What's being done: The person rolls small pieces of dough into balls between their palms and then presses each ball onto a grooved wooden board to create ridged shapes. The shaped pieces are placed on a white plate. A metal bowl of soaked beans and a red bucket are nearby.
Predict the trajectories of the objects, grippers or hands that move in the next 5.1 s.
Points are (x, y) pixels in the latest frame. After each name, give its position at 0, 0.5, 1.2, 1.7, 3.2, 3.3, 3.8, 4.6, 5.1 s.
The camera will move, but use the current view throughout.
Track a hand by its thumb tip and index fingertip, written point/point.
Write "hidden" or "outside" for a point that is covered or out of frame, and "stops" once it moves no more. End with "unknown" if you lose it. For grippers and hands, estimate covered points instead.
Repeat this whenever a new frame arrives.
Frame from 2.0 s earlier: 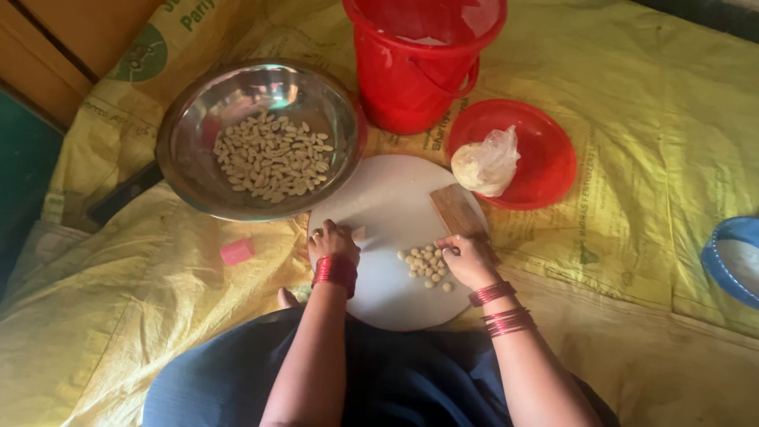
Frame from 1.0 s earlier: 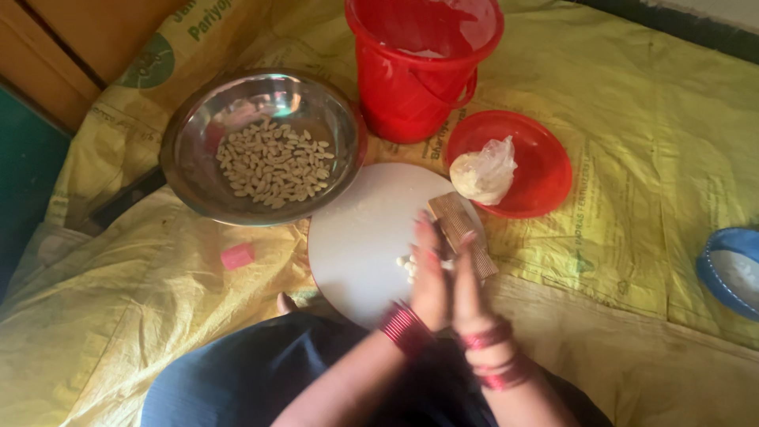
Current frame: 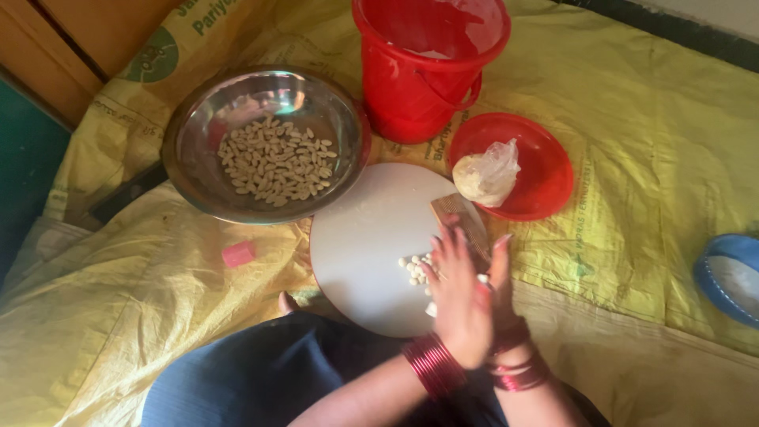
strip of pale dough: (432, 308) (440, 303) (435, 305) (431, 306) (420, 236) (425, 231) (432, 220) (426, 219) (424, 222)
small dough ball: hidden hidden hidden hidden (438, 259) (424, 266) (421, 258) (414, 246) (408, 249)
left hand: (485, 284)/(452, 233) (495, 277)/(470, 234) (435, 239)/(426, 213) (461, 270)/(470, 259) (409, 214)/(431, 212) (400, 210)/(436, 204) (374, 209)/(432, 200) (366, 211)/(424, 197) (365, 211)/(423, 198)
right hand: (509, 256)/(462, 220) (514, 250)/(479, 223) (477, 248)/(432, 234) (489, 225)/(464, 214) (449, 265)/(445, 252) (432, 271)/(431, 258) (428, 277)/(418, 229) (433, 288)/(426, 233) (426, 284)/(418, 224)

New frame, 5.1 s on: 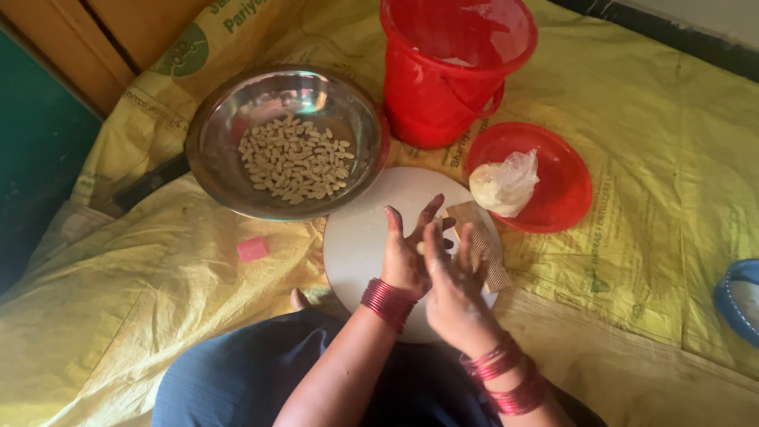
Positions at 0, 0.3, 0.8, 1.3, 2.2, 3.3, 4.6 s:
strip of pale dough: (438, 222) (424, 216) (429, 225) (405, 219) (444, 249) hidden hidden
small dough ball: (421, 248) (419, 244) (423, 254) (457, 265) hidden hidden hidden
small dough ball: hidden hidden hidden hidden (462, 247) hidden (423, 247)
left hand: (379, 208)/(437, 197) (368, 206)/(423, 194) (385, 207)/(431, 201) (408, 226)/(410, 217) (440, 254)/(444, 228) (389, 205)/(448, 199) (380, 209)/(433, 198)
right hand: (437, 283)/(432, 223) (434, 287)/(431, 227) (424, 264)/(441, 229) (458, 269)/(460, 261) (456, 248)/(453, 242) (437, 280)/(441, 223) (435, 287)/(431, 226)

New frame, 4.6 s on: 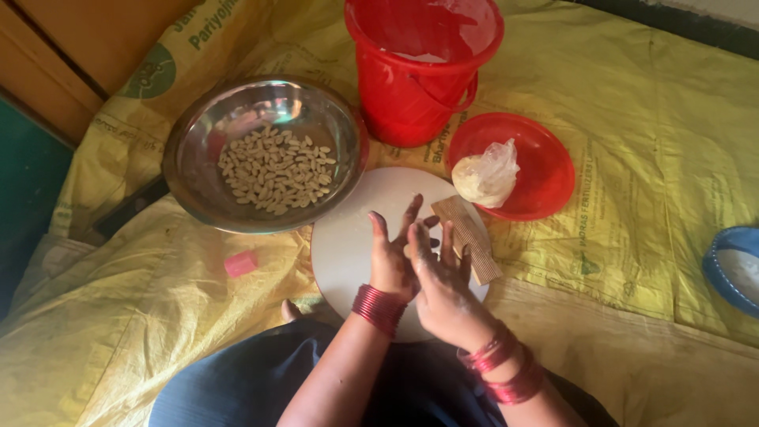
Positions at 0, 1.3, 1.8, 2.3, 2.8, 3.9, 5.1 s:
small dough ball: (408, 250) hidden (432, 245) (438, 246) (445, 248) (445, 267) hidden
left hand: (361, 216)/(415, 200) (370, 219)/(417, 206) (405, 209)/(434, 212) (433, 249)/(437, 246) (429, 247)/(434, 249) (408, 225)/(422, 216) (432, 249)/(434, 247)
right hand: (424, 288)/(412, 229) (418, 286)/(412, 230) (428, 253)/(450, 213) (438, 255)/(447, 212) (448, 257)/(451, 229) (448, 270)/(445, 263) (443, 250)/(441, 237)

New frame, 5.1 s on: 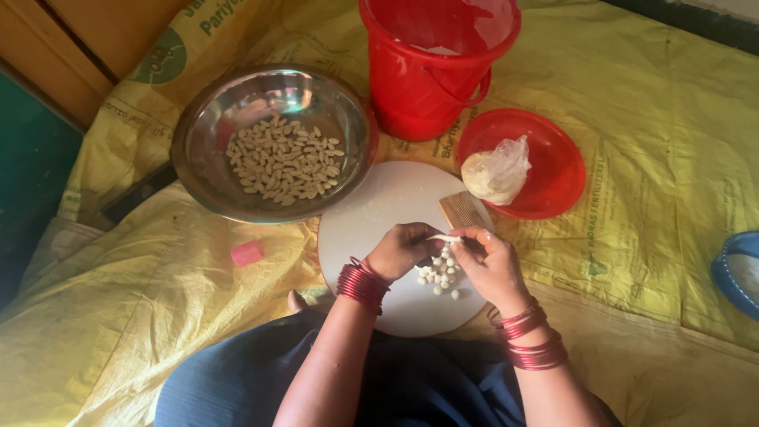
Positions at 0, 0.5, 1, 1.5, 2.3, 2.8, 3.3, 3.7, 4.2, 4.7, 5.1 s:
strip of pale dough: (439, 238) (431, 237) (407, 216) (415, 214) (427, 211) (416, 219) (414, 218) (419, 218) (428, 215) (416, 220) (413, 218)
small dough ball: hidden (454, 245) (400, 257) (408, 255) (420, 251) hidden hidden hidden (422, 238) (451, 244) (455, 268)
left hand: (440, 244)/(441, 242) (434, 240)/(435, 236) (376, 198)/(415, 186) (390, 214)/(443, 202) (372, 209)/(422, 191) (364, 207)/(413, 184) (362, 207)/(413, 187) (369, 207)/(419, 188) (380, 210)/(429, 195) (401, 205)/(412, 189) (416, 226)/(416, 211)
right hand: (451, 245)/(449, 232) (451, 252)/(451, 244) (413, 298)/(406, 256) (424, 296)/(425, 235) (435, 292)/(430, 228) (426, 320)/(412, 251) (429, 320)/(413, 252) (428, 313)/(415, 249) (437, 282)/(430, 227) (450, 248)/(463, 221) (453, 272)/(455, 262)

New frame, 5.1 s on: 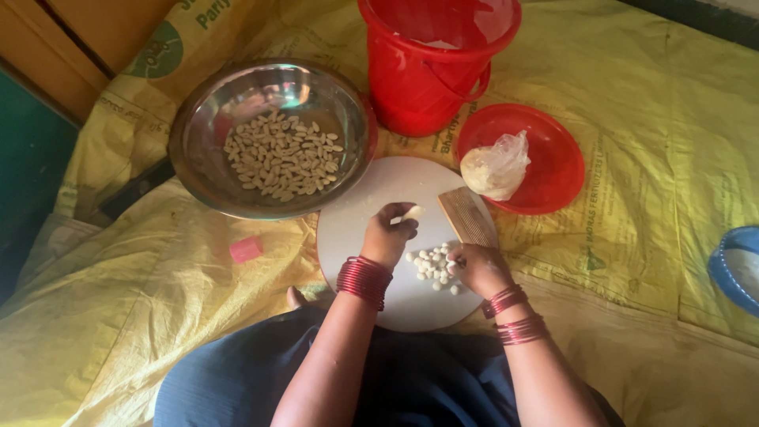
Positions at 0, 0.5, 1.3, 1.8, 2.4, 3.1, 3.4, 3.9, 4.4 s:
strip of pale dough: (410, 213) (434, 233) (439, 244) (444, 252) (406, 214) (412, 215) (415, 215) (427, 218) (421, 223)
small dough ball: hidden hidden hidden (461, 231) (398, 245) (422, 241) (422, 242) (421, 245) hidden
left hand: (413, 221)/(413, 207) (424, 235)/(426, 227) (436, 247)/(438, 246) (430, 259)/(443, 249) (348, 196)/(409, 181) (372, 204)/(425, 189) (354, 198)/(411, 179) (366, 203)/(421, 187) (361, 203)/(417, 187)
right hand: (451, 267)/(452, 258) (446, 244)/(445, 224) (448, 251)/(447, 243) (466, 238)/(460, 227) (420, 287)/(402, 252) (442, 272)/(430, 219) (438, 295)/(416, 241) (435, 281)/(425, 224) (419, 290)/(408, 237)

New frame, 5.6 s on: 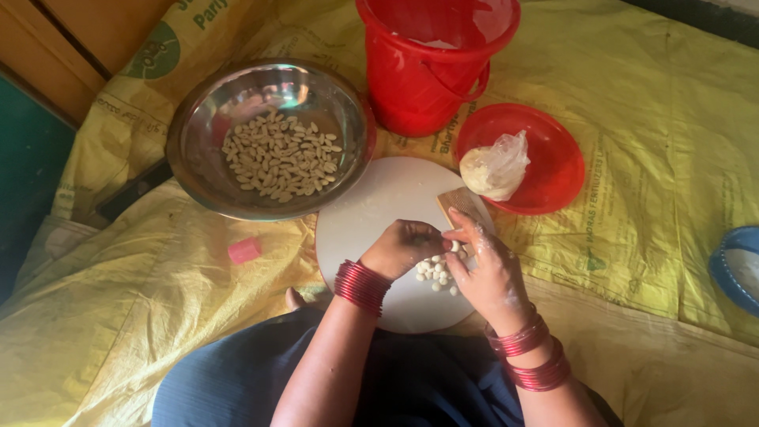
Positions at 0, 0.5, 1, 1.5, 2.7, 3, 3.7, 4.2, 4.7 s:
strip of pale dough: hidden hidden (409, 223) (423, 244) (417, 221) (416, 216) (426, 215) (408, 212) (409, 209)
small dough ball: hidden hidden hidden hidden (451, 252) (426, 254) hidden hidden (403, 235)
left hand: (445, 246)/(448, 246) (433, 239)/(442, 237) (408, 204)/(411, 208) (426, 229)/(436, 215) (413, 213)/(420, 210) (396, 196)/(426, 202) (370, 197)/(429, 185) (351, 195)/(408, 180) (354, 198)/(406, 182)
right hand: (448, 254)/(453, 211) (461, 248)/(468, 216) (463, 251)/(458, 246) (454, 237)/(451, 233) (456, 255)/(447, 249) (438, 261)/(432, 247) (431, 288)/(415, 234) (424, 295)/(401, 239) (431, 274)/(410, 220)

